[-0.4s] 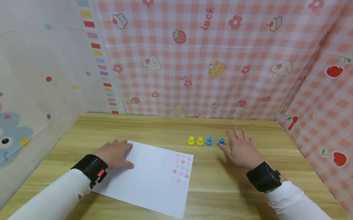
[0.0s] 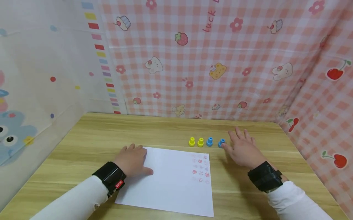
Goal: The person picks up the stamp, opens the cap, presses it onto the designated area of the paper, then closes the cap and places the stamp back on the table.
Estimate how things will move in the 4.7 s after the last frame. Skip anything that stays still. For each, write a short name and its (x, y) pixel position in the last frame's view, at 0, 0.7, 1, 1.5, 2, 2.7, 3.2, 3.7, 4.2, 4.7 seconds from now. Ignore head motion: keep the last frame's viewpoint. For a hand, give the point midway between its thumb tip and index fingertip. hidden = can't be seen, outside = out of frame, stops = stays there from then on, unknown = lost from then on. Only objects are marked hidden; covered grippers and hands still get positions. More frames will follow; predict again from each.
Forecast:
white paper sheet with stamp marks: (168, 179) (186, 178) stops
mint green stamp: hidden (232, 156) (232, 154) (203, 146) (192, 153) (191, 150) (191, 150) (199, 144) (206, 147) (205, 149)
mint green stamp cap: hidden hidden (232, 156) (199, 147) (187, 153) (186, 150) (186, 150) (185, 148) (177, 143) (177, 144)
left hand: (150, 160) (165, 162) (166, 150) (183, 145) (188, 148) (188, 149) (188, 150) (186, 147) (179, 142) (179, 142)
right hand: (222, 137) (227, 147) (228, 150) (201, 145) (191, 150) (188, 149) (189, 150) (197, 144) (203, 144) (202, 148)

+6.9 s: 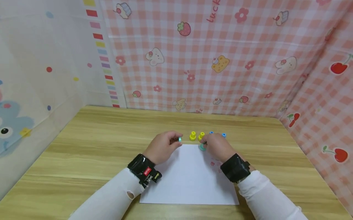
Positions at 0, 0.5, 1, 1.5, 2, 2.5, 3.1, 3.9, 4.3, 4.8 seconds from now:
mint green stamp: (203, 147) (201, 137) (195, 142) (192, 142) (192, 144) (192, 145) (192, 145) (231, 141) (243, 145) (247, 149)
mint green stamp cap: (180, 139) (181, 139) (185, 140) (186, 141) (186, 141) (187, 143) (187, 143) (230, 143) (242, 147) (246, 151)
left hand: (182, 139) (182, 138) (186, 139) (187, 140) (188, 141) (189, 142) (189, 143) (173, 139) (166, 137) unknown
right hand: (200, 144) (201, 134) (196, 141) (193, 141) (192, 142) (191, 144) (193, 143) (228, 137) (238, 140) (243, 143)

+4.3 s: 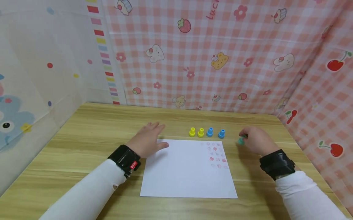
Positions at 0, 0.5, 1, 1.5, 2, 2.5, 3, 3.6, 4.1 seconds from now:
mint green stamp: (242, 140) (246, 144) stops
mint green stamp cap: (240, 142) (244, 147) stops
blue stamp: (222, 133) (222, 133) (222, 133) (222, 133) (223, 135) (223, 134) (222, 134) (220, 130) (210, 132)
blue stamp cap: (221, 136) (221, 136) (221, 136) (221, 136) (221, 137) (221, 137) (221, 136) (217, 132) (205, 132)
right hand: (237, 137) (242, 139) (242, 141) (229, 131) (218, 130) (218, 130) (218, 129) (216, 126) (207, 128)

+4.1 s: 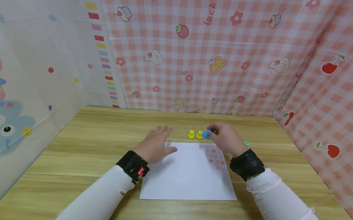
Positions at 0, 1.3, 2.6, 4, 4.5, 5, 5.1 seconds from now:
blue stamp: (207, 133) (189, 142) (187, 144) (191, 142) (200, 139) (203, 141) (203, 142)
blue stamp cap: (204, 134) (185, 143) (183, 144) (179, 141) (176, 138) stops
left hand: (174, 137) (186, 141) (185, 143) (180, 140) (178, 138) stops
right hand: (205, 130) (190, 141) (185, 144) (190, 141) (197, 137) (200, 140) (199, 141)

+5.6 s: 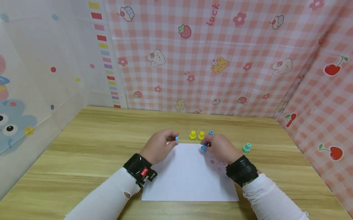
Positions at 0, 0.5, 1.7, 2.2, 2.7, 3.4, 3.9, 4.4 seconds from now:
blue stamp: (204, 147) (204, 150) (204, 151) (206, 143) (199, 142) (191, 145) stops
blue stamp cap: (177, 139) (177, 140) (178, 140) (178, 141) (182, 141) (186, 145) stops
left hand: (178, 138) (178, 139) (179, 140) (179, 140) (183, 141) (187, 145) stops
right hand: (201, 146) (201, 148) (200, 149) (203, 141) (199, 141) (191, 145) stops

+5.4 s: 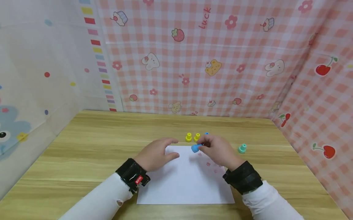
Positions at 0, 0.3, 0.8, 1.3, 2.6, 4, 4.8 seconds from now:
blue stamp: (197, 147) (215, 141) (229, 138) (235, 141) hidden (238, 140) (238, 140)
blue stamp cap: (194, 149) (213, 143) (228, 141) (234, 143) hidden hidden (237, 144)
left hand: (178, 146) (173, 146) (169, 145) (166, 145) (168, 146) (169, 146) (172, 145)
right hand: (196, 146) (212, 139) (226, 134) (231, 136) (212, 132) (204, 133) (200, 137)

